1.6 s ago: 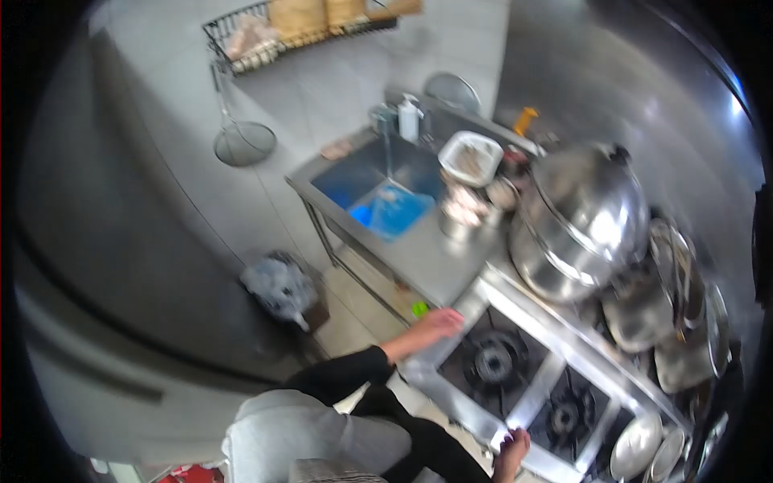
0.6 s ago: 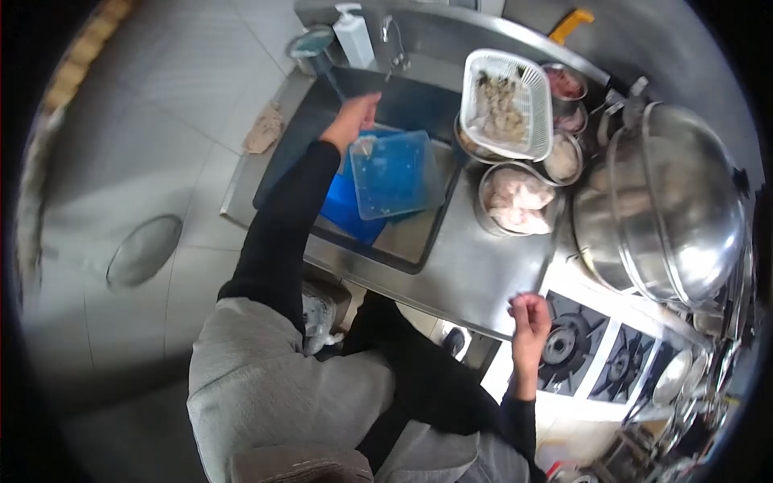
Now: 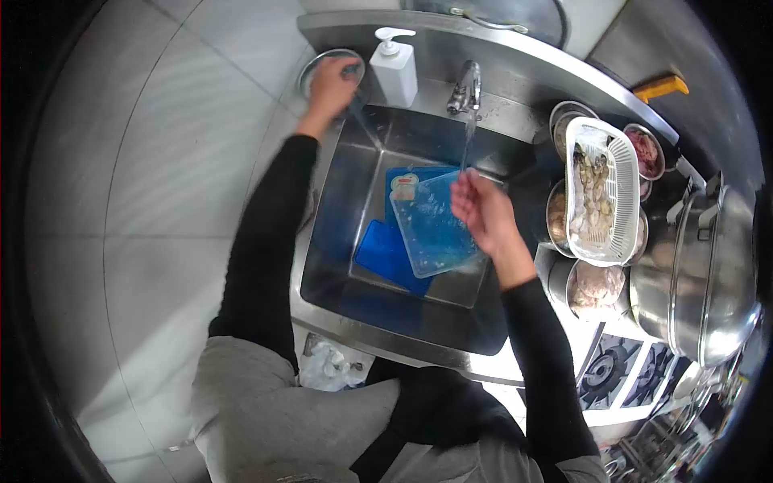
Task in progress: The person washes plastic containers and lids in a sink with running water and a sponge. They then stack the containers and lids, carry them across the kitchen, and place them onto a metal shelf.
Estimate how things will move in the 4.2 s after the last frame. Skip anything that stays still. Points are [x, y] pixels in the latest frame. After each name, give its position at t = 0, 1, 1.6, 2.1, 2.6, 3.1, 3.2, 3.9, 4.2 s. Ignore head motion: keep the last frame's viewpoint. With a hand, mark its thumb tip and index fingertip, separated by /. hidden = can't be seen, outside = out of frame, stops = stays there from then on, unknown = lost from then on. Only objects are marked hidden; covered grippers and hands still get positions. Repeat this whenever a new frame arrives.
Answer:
clear plastic container: [437, 225] [442, 220] [464, 218] [437, 237] [434, 242] [432, 233] [430, 233] [430, 234] [436, 252]
soapy light blue sponge: [349, 72] [490, 273] [525, 260] [414, 229] [418, 280] [418, 291] [433, 288] [418, 281] [447, 224]
left hand: [357, 80]/[360, 66] [403, 236]/[404, 231] [450, 208]/[440, 199] [416, 245]/[406, 226] [411, 264]/[398, 230] [400, 248]/[402, 232] [398, 250]/[402, 234] [406, 271]/[402, 248] [444, 304]/[434, 272]
right hand: [474, 177]/[462, 181] [477, 272]/[474, 276] [518, 251]/[513, 247] [425, 247]/[429, 218] [438, 269]/[426, 263] [432, 300]/[432, 298] [439, 293]/[436, 288] [426, 276]/[428, 256] [437, 232]/[435, 226]

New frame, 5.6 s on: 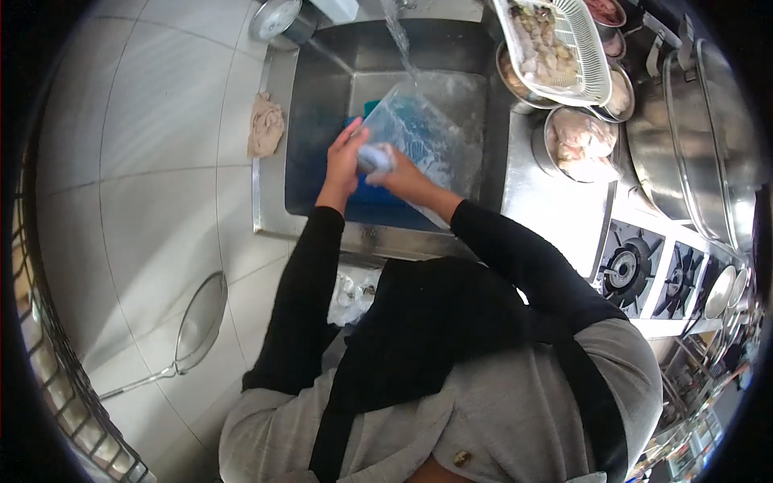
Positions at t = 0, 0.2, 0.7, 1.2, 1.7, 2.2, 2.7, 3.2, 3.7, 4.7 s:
clear plastic container: [417, 145] [429, 140] [418, 142] [420, 150] [405, 161] [419, 156] [407, 120] [402, 121] [405, 133] [384, 157]
soapy light blue sponge: [374, 158] [382, 135] [372, 125] [400, 98] [374, 157] [390, 89] [345, 132] [362, 142] [373, 101] [377, 69]
left hand: [362, 134]/[354, 122] [372, 141]/[370, 123] [372, 156]/[355, 131] [366, 177]/[361, 137] [355, 126]/[348, 120] [367, 180]/[358, 151] [363, 184]/[345, 151] [374, 184]/[356, 150] [383, 189]/[366, 155] [363, 181]/[340, 160]
right hand: [376, 166]/[372, 145] [380, 138]/[374, 127] [376, 129]/[374, 119] [384, 108]/[398, 98] [368, 166]/[371, 145] [374, 92]/[373, 93] [338, 129]/[344, 128] [352, 132]/[358, 136] [360, 102]/[366, 109] [360, 75]/[365, 81]

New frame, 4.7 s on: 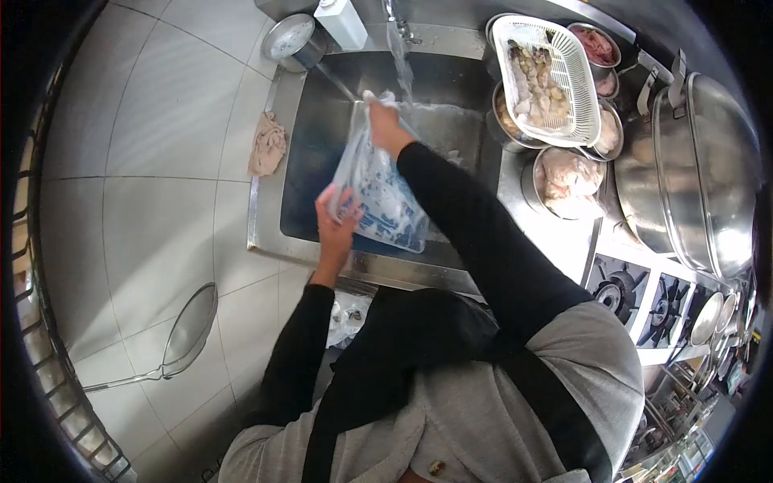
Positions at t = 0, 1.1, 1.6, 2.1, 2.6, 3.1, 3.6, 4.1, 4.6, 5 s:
clear plastic container: [379, 187] [391, 181] [396, 143] [434, 141] [434, 141] [434, 141] [434, 141] [434, 141] [434, 141] hidden
translucent blue lid with label: [377, 199] [377, 199] [377, 199] [378, 192] [349, 180] [373, 210] [363, 169] [392, 174] [344, 157] [442, 152]
soapy light blue sponge: [379, 100] [361, 157] [419, 180] [456, 205] [352, 184] [398, 144] [430, 173] [386, 189] [406, 196] [453, 211]
left hand: [358, 210]/[337, 187] [342, 191]/[333, 192] [351, 144]/[358, 145] [354, 188]/[350, 191] [333, 182]/[336, 176] [338, 213]/[339, 196] [345, 203]/[325, 186] [367, 211]/[363, 187] [307, 152]/[320, 147] [366, 155]/[365, 163]
right hand: [363, 105]/[367, 111] [369, 176]/[361, 152] [412, 189]/[414, 168] [444, 209]/[455, 194] [348, 188]/[356, 181] [377, 173]/[380, 152] [423, 186]/[417, 163] [382, 197]/[383, 170] [398, 205]/[391, 194] [435, 211]/[450, 206]

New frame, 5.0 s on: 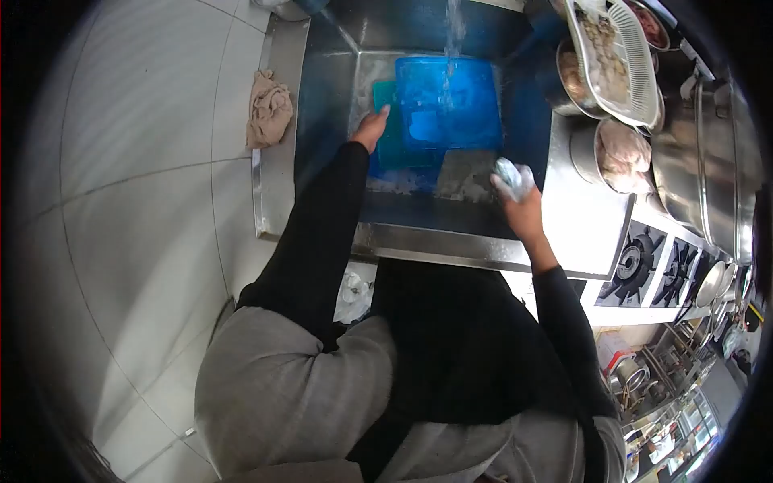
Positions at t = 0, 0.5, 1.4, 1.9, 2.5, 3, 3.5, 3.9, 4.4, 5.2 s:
teal plastic container: [391, 127] [395, 125] [394, 143] [422, 118] [462, 108] stops
opaque blue rectangular lid: [401, 179] [401, 179] [401, 179] [401, 179] [398, 161] [393, 170] [446, 176] [457, 161] [482, 193] [382, 147]
soapy light blue sponge: [513, 180] [497, 185] [387, 155] [433, 162] [483, 173] [454, 145] [439, 106] [459, 127] [417, 116] [364, 114]
left hand: [388, 111]/[383, 120] [373, 154]/[371, 154] [337, 143]/[337, 140] [389, 160]/[395, 160] [386, 133]/[387, 123] [358, 145]/[358, 136] [372, 147]/[383, 141] [387, 154]/[390, 120] [432, 177]/[431, 155] [343, 157]/[340, 144]
right hand: [495, 180]/[507, 174] [488, 186]/[493, 161] [403, 163]/[396, 144] [439, 136]/[430, 130] [487, 192]/[480, 183] [475, 161]/[476, 150] [442, 131]/[443, 121] [480, 168]/[478, 162] [487, 178]/[494, 155] [364, 119]/[365, 100]

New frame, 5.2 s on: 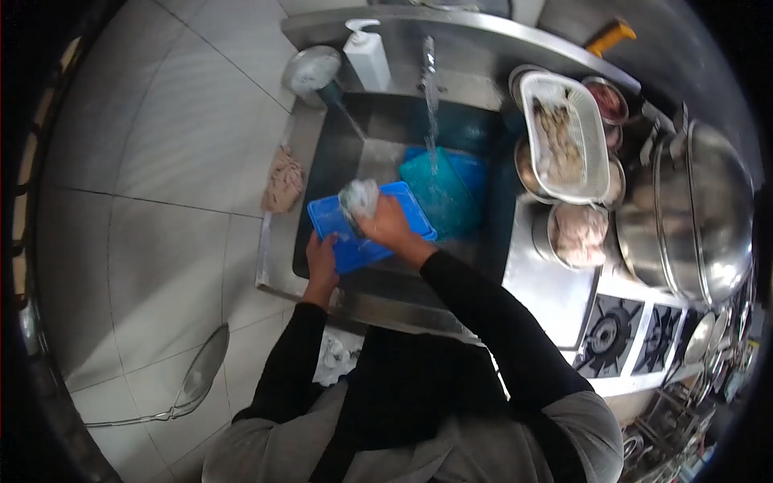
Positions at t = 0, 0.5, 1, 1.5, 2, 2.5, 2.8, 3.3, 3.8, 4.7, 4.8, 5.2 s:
teal plastic container: [441, 193] [441, 193] [441, 193] [441, 193] [441, 193] [441, 193] [441, 193] [441, 193] [441, 193] [441, 183] [427, 160] [447, 191]
opaque blue rectangular lid: [368, 229] [416, 178] [451, 171] [441, 171] [436, 173] [429, 130] [455, 160] [420, 184] [424, 187] [507, 230] [525, 245] [519, 282]
soapy light blue sponge: [359, 200] [317, 65] stops
left hand: [337, 233]/[336, 222] [406, 161]/[407, 151] [451, 127]/[450, 126] [432, 158]/[432, 149] [423, 150]/[427, 141] [391, 121]/[393, 123] [459, 133]/[448, 126] [373, 184]/[371, 177] [395, 194]/[393, 191] [433, 162]/[437, 149] [423, 145]/[426, 123] [421, 192]/[439, 182]
right hand: [354, 205]/[357, 190] [410, 109]/[409, 108] [456, 162]/[462, 152] [401, 103]/[407, 104] [438, 137]/[434, 130] [421, 135]/[419, 119] [424, 206]/[426, 187] [476, 212]/[475, 212] [433, 155]/[437, 151] [526, 273]/[532, 287] [545, 292]/[549, 309] [541, 332]/[545, 335]

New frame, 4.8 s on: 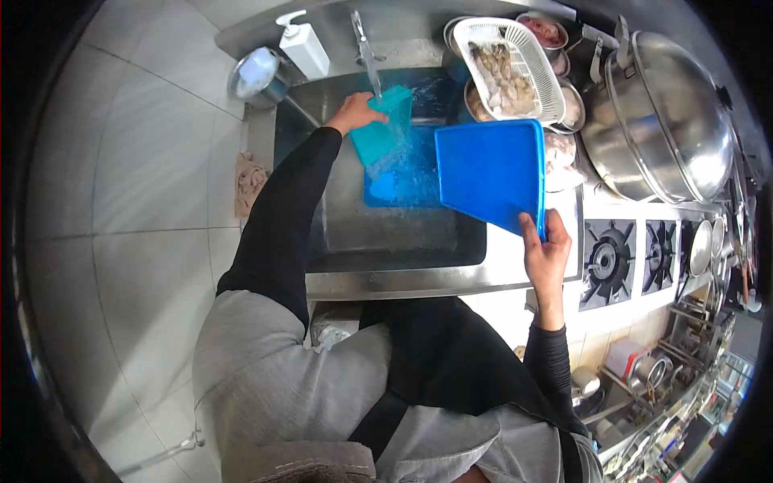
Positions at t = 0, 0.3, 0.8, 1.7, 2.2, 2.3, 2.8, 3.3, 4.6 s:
translucent blue lid with label: [403, 173] [403, 173] [403, 173] [403, 173] [403, 173] [403, 173] [403, 173] [403, 173] [397, 135]
teal plastic container: [382, 128] [409, 153] [385, 148] [434, 203] [484, 260] [483, 263] hidden hidden hidden
opaque blue rectangular lid: [493, 175] [502, 218] [525, 220] [581, 159] [512, 251] [512, 249] [516, 245] [510, 226] [510, 226]
left hand: [374, 115]/[373, 93] [383, 160]/[398, 146] [349, 170]/[348, 171] [388, 221]/[390, 225] [427, 230]/[426, 212] [439, 233]/[429, 210] [468, 234]/[456, 214] [369, 191]/[365, 198] [352, 87]/[356, 93]
right hand: [525, 215]/[536, 232] [534, 257]/[539, 260] [554, 260]/[558, 257] [631, 194]/[630, 195] [553, 280]/[557, 268] [552, 278]/[555, 266] [556, 265]/[557, 265] [593, 263]/[596, 262] [382, 95]/[377, 94]

